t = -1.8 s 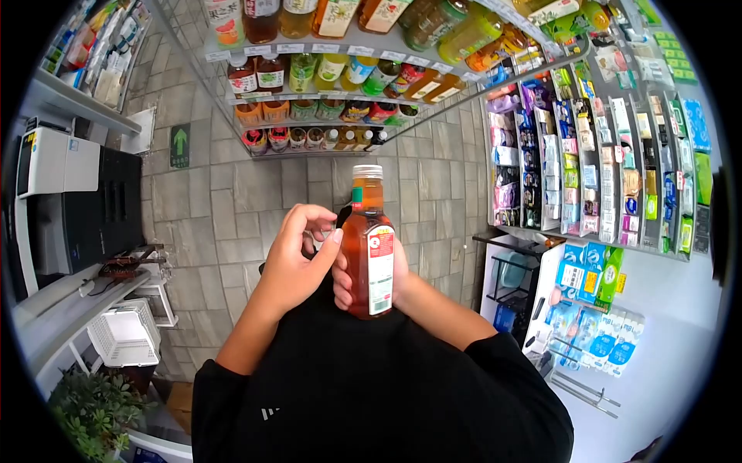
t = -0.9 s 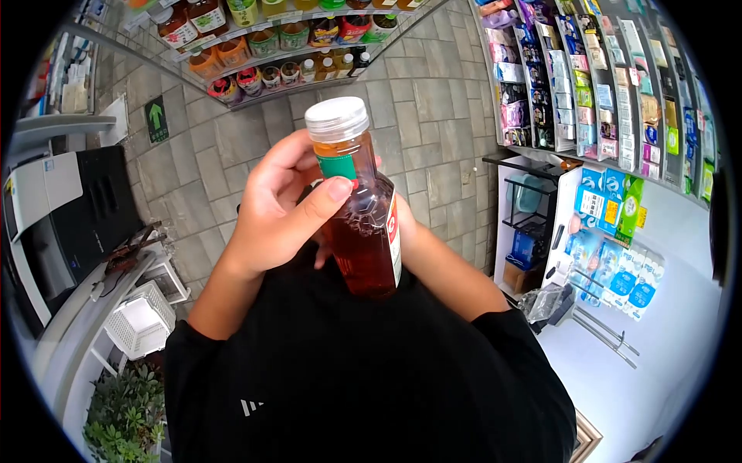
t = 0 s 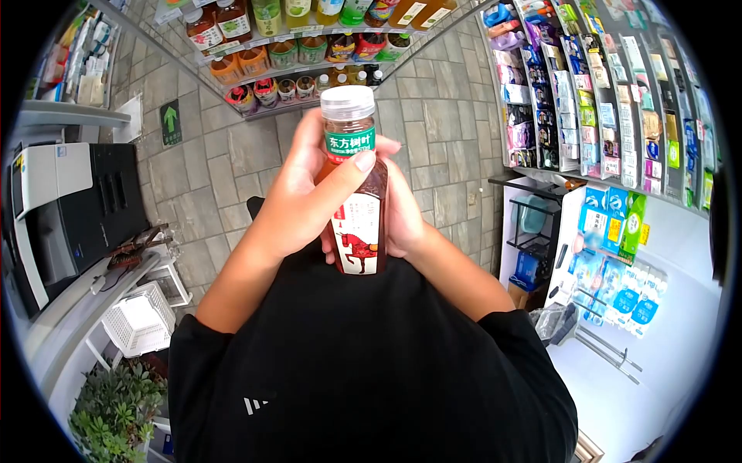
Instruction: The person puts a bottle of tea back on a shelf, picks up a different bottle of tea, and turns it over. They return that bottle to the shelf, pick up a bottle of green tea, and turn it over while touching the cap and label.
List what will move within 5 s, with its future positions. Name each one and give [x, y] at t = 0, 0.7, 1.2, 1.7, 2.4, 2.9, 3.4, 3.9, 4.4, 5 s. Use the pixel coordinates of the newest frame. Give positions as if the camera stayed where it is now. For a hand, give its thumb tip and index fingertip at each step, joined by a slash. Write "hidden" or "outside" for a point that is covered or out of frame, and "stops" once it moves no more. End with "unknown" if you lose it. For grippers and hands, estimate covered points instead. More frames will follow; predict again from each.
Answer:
red tea bottle with horse label and white cap: [356, 189] [370, 190] [373, 192] [367, 195] [383, 187] [375, 184] [373, 182] [373, 191] [370, 182] [372, 192]
left hand: [368, 154]/[358, 112] [366, 147]/[381, 127] [369, 153]/[383, 128] [353, 154]/[378, 131] unknown
right hand: [390, 145]/[321, 171] [398, 153]/[333, 186] [403, 156]/[336, 179] [393, 159]/[336, 196] [399, 157]/[354, 195] [393, 151]/[348, 190] [392, 150]/[344, 185] [393, 159]/[347, 192] [391, 151]/[342, 181] [392, 159]/[344, 193]

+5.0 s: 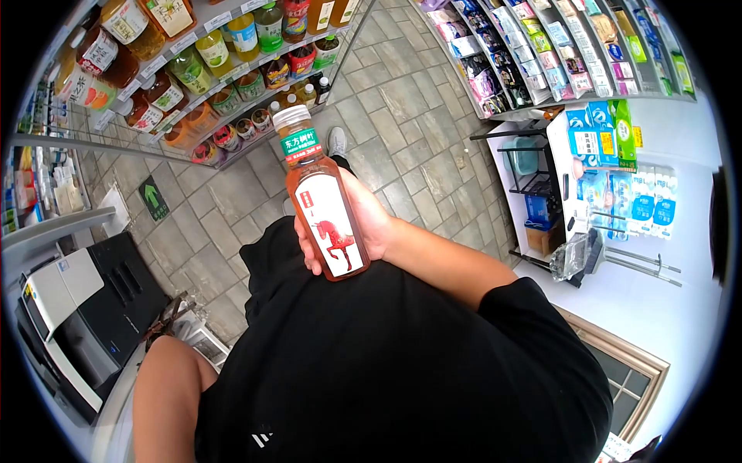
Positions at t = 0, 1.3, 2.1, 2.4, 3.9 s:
red tea bottle with horse label and white cap: [321, 199] [316, 193] [318, 195] [318, 196] [345, 174]

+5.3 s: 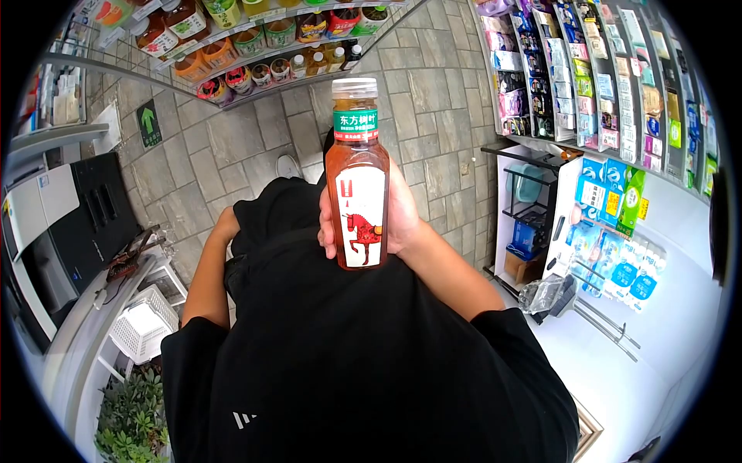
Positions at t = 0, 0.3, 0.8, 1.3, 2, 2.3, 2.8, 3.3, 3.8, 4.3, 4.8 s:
red tea bottle with horse label and white cap: [358, 182] [358, 183] [346, 188] [282, 228] [245, 282] [223, 297] [268, 271] [461, 155] [538, 30] outside outside
left hand: [251, 213]/[252, 211] [249, 213]/[250, 212] [249, 216]/[248, 214] [239, 240]/[237, 236] [264, 247]/[267, 238] [262, 249]/[268, 245] [260, 251]/[260, 252] [277, 242]/[276, 240] [274, 105]/[270, 120] unknown
right hand: [380, 142]/[324, 194] [379, 144]/[323, 194] [366, 146]/[314, 202] [296, 178]/[256, 260] [255, 234]/[219, 304] [221, 248]/[205, 321] [276, 213]/[240, 296] [449, 92]/[441, 206] outside/[524, 77] outside/[292, 17] outside

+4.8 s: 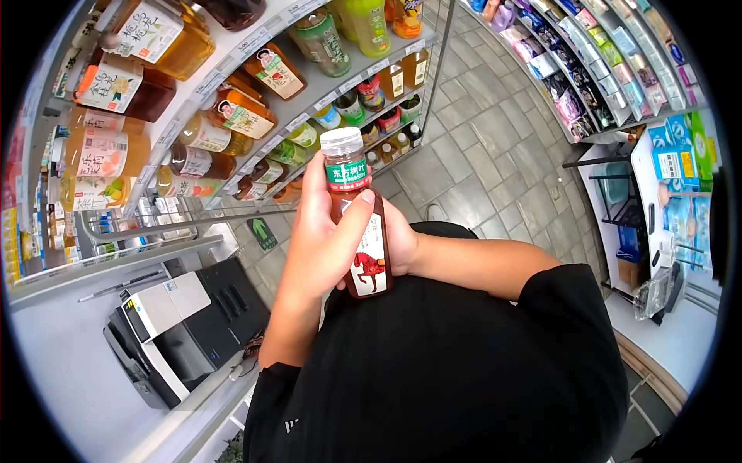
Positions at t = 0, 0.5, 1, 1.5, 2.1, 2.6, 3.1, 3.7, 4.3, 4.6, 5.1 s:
red tea bottle with horse label and white cap: [358, 220] [359, 207] [360, 217] [366, 227] [369, 237] [371, 241] [371, 240] [371, 241] [371, 243] [371, 243] [361, 241]
left hand: [364, 193]/[343, 149] [357, 180]/[333, 138] [350, 195]/[329, 152] [351, 206]/[333, 160] [354, 225]/[338, 169] [363, 244]/[341, 177] [365, 239]/[341, 177] [365, 238]/[340, 180] [374, 255]/[336, 183] [376, 253]/[337, 184] [390, 243]/[334, 185]
right hand: [369, 176]/[319, 218] [369, 165]/[324, 184] [366, 180]/[327, 190] [374, 190]/[333, 201] [376, 201]/[335, 231] [378, 203]/[336, 236] [378, 204]/[337, 233] [377, 207]/[338, 237] [376, 208]/[338, 225] stops

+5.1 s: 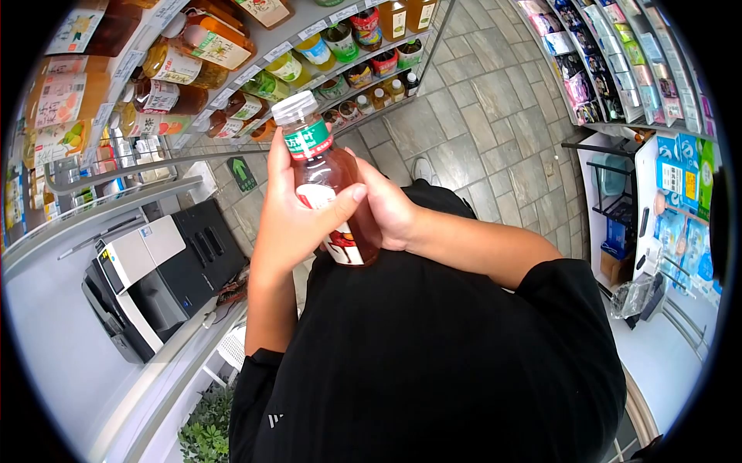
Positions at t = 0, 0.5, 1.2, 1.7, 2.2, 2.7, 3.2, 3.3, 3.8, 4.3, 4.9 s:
red tea bottle with horse label and white cap: [330, 188] [330, 162] [296, 151] [291, 139] [278, 123] [267, 145] [263, 147] [260, 149] [265, 123] [314, 90] [211, 134]
left hand: [365, 193]/[304, 116] [336, 186]/[318, 155] [277, 168]/[292, 144] [307, 159]/[305, 131] [275, 128]/[298, 111] [236, 133]/[285, 116] [230, 137]/[272, 114] [227, 142]/[273, 119] [277, 150]/[272, 122] [254, 147]/[254, 89] [225, 142]/[198, 115]
right hand: [351, 148]/[304, 163] [359, 137]/[317, 153] [323, 130]/[308, 148] [292, 131]/[297, 133] [287, 117]/[301, 116] [282, 199]/[285, 125] [283, 194]/[285, 126] [287, 202]/[282, 125] [294, 192]/[298, 118] [368, 52]/[286, 141] [254, 136]/[275, 136]

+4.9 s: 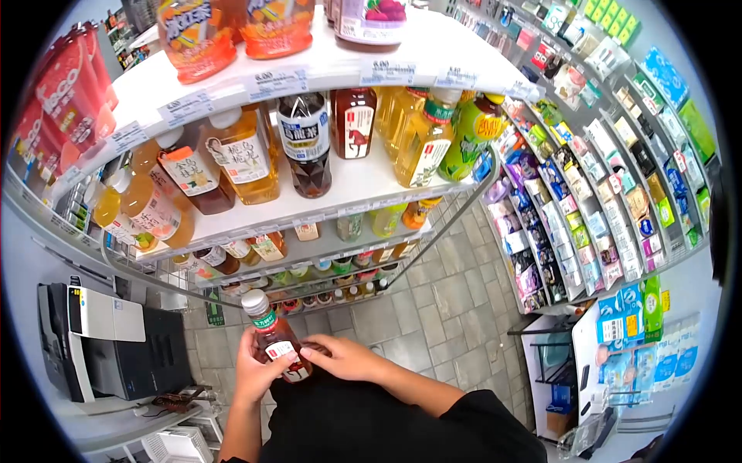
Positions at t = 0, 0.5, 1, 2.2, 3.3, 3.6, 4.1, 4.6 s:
red tea bottle with horse label and white cap: [276, 339] [300, 312] [348, 280] [364, 154] [364, 147] [361, 146] [338, 156] [338, 156]
left hand: [293, 355]/[269, 322] [325, 337]/[287, 289] [309, 366]/[281, 282] [191, 385]/[189, 372] [198, 379]/[199, 367] [202, 381]/[202, 369] [204, 383]/[204, 372] [205, 376]/[206, 365]
right hand: [305, 354]/[306, 348] [301, 346]/[310, 299] [303, 295]/[325, 253] [337, 176]/[377, 163] [346, 173]/[381, 152] [343, 168]/[381, 146] [326, 205]/[378, 162] [312, 238]/[365, 177]

